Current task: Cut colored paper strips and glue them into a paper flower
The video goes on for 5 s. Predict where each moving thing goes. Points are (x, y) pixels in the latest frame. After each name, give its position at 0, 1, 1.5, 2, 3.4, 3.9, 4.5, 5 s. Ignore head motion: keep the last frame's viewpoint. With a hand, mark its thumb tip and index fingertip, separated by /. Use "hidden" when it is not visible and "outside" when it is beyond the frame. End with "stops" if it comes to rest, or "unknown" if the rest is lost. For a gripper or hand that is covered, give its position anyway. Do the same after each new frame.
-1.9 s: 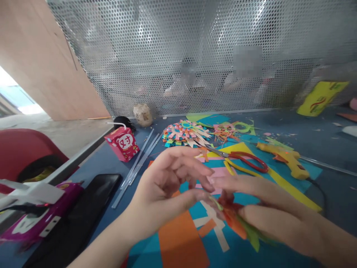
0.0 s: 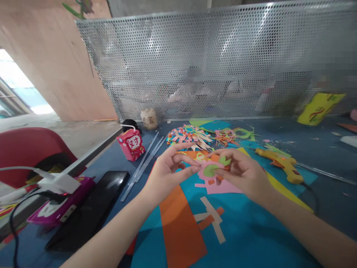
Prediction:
pink and green paper flower with orange strips: (212, 170) (207, 172) (207, 172) (207, 174) (211, 170) (211, 171) (212, 169) (211, 160)
left hand: (199, 167)/(193, 146) (195, 165)/(190, 144) (187, 159)/(180, 131) (196, 167)/(190, 133) (198, 169)/(179, 128) (198, 171)/(181, 128) (189, 163)/(170, 123) (177, 150)/(152, 117)
right hand: (215, 170)/(223, 167) (212, 171)/(214, 165) (211, 170)/(214, 165) (209, 174)/(214, 168) (217, 172)/(225, 169) (217, 177)/(222, 177) (219, 172)/(226, 169) (216, 163)/(224, 162)

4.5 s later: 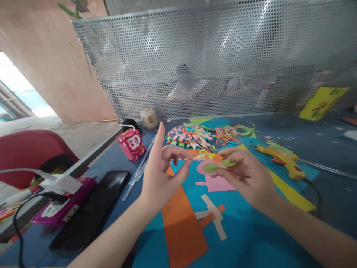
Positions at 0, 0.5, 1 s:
pink and green paper flower with orange strips: (211, 167) (211, 158) (209, 166)
left hand: (188, 161)/(168, 122) (176, 149)/(150, 116) (198, 166)/(177, 126)
right hand: (219, 170)/(226, 167) (216, 161)/(224, 160) (216, 169)/(220, 169)

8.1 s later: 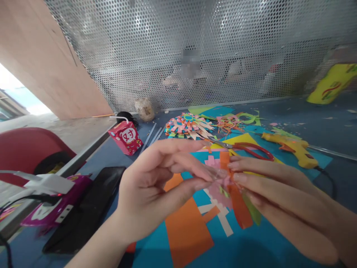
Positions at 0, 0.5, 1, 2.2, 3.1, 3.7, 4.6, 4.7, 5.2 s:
pink and green paper flower with orange strips: (229, 191) (228, 189) hidden (225, 147) (221, 136) (212, 146) (216, 159) (216, 159) (214, 153)
left hand: (204, 184)/(211, 149) (200, 186)/(220, 177) (150, 133)/(154, 128) (211, 144)/(203, 106) (204, 143)/(194, 126) (209, 159)/(204, 141) (211, 169)/(203, 147) (211, 169)/(203, 147) (205, 162)/(202, 147)
right hand: (255, 198)/(238, 199) (252, 198)/(235, 207) unknown

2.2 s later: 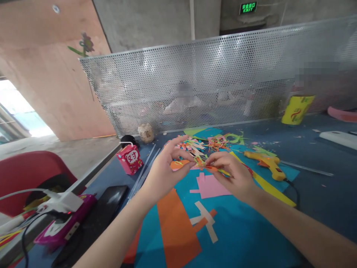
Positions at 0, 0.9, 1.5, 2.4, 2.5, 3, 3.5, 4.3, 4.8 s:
pink and green paper flower with orange strips: (204, 165) (207, 156) (199, 164) (202, 174) (202, 174) (200, 170) (196, 166) stops
left hand: (194, 163)/(188, 136) (191, 162)/(185, 149) (197, 174)/(194, 160) (199, 182)/(193, 165) (199, 183)/(193, 165) (194, 177)/(192, 165) (180, 176)/(186, 167) (182, 179)/(187, 176) (181, 177)/(187, 177)
right hand: (213, 170)/(214, 169) (211, 154)/(211, 152) (207, 160)/(207, 156) (207, 167)/(206, 165) (207, 166)/(207, 165) (211, 161)/(208, 156) (206, 171)/(210, 185) (207, 171)/(217, 186) (206, 177)/(214, 187)

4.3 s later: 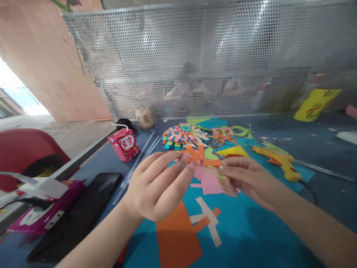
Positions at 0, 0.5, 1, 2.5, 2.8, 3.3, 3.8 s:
pink and green paper flower with orange strips: (203, 161) (202, 161) (202, 162) (210, 149) (216, 142) (203, 156) (203, 158)
left hand: (185, 175)/(192, 172) (184, 172)/(193, 172) (184, 174)/(193, 171) (196, 170)/(192, 157) (194, 169)/(188, 156) (201, 171)/(193, 148) (195, 167)/(192, 145)
right hand: (219, 167)/(229, 186) (217, 174)/(225, 187) (217, 176)/(223, 189) (216, 156)/(222, 150) (221, 150)/(225, 151) (212, 159)/(209, 160) (212, 162)/(207, 160)

